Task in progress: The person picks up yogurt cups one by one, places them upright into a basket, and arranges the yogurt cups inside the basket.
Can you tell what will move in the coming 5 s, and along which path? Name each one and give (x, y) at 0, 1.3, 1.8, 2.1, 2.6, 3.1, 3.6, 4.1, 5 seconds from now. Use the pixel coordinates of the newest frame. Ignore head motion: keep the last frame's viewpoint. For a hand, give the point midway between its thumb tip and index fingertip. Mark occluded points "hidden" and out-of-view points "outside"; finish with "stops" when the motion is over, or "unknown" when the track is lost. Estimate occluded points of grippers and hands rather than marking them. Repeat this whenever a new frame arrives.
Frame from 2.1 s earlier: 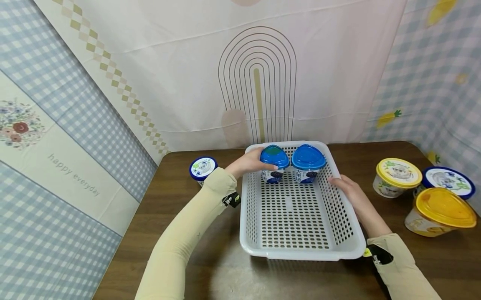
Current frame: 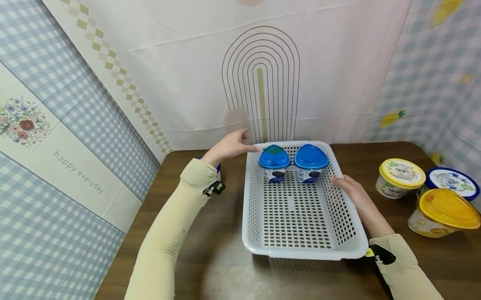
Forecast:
round yogurt cup with navy-rimmed white lid: (217, 168) (217, 168) (217, 168) (217, 168) (217, 168) (208, 171) (209, 170) (209, 170) (201, 163)
left hand: (256, 138) (205, 159) (200, 163) (199, 167) (200, 169) (204, 168) (205, 168) (205, 168) (198, 161)

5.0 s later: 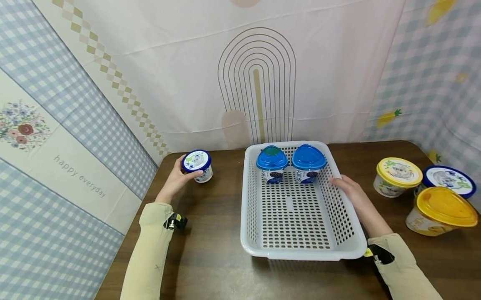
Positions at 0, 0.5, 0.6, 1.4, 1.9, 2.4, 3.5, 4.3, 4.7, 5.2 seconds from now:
round yogurt cup with navy-rimmed white lid: (198, 165) (188, 150) (187, 148) (216, 120) (251, 109) (291, 124) (315, 160) (318, 179) (319, 182) (317, 186)
left hand: (195, 163) (185, 148) (185, 146) (212, 120) (246, 107) (286, 121) (313, 154) (317, 171) (316, 175) (316, 179)

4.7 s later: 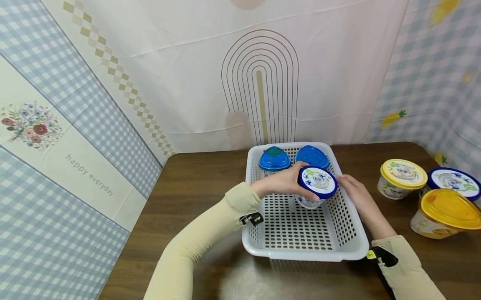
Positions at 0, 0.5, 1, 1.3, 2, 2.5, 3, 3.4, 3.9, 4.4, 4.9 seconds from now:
left hand: (314, 179) (313, 183) (314, 186) (313, 186) (311, 185) (310, 183) (309, 184) (305, 175) (296, 148) (267, 144) (240, 144)

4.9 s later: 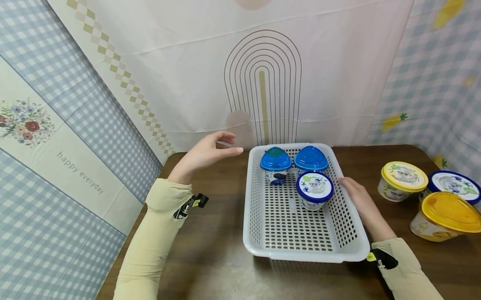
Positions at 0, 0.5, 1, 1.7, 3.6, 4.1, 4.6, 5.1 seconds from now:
left hand: (241, 144) (239, 157) (244, 168) (247, 180) (256, 189) stops

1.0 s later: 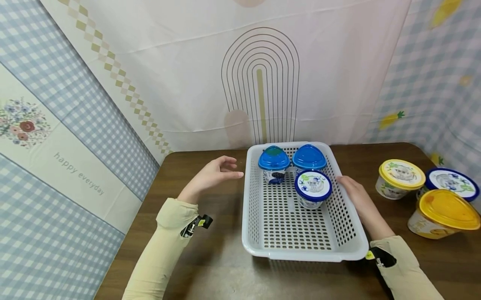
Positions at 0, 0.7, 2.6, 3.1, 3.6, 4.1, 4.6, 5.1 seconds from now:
left hand: (241, 168) (245, 179) (254, 188) stops

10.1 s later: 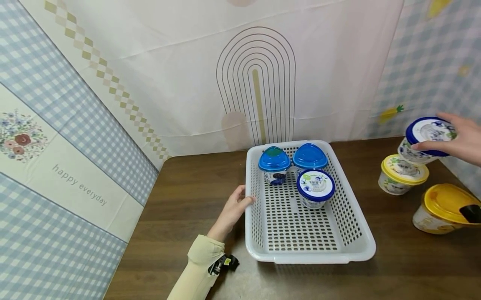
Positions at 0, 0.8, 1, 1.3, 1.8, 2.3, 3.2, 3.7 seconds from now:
round yogurt cup with navy-rimmed white lid: (427, 139) (379, 130) (373, 131) (357, 133) (317, 138) (286, 163) (274, 191) (274, 198)
right hand: (433, 126) (381, 118) (372, 119) (356, 122) (316, 129) (284, 157) (269, 187) (268, 193)

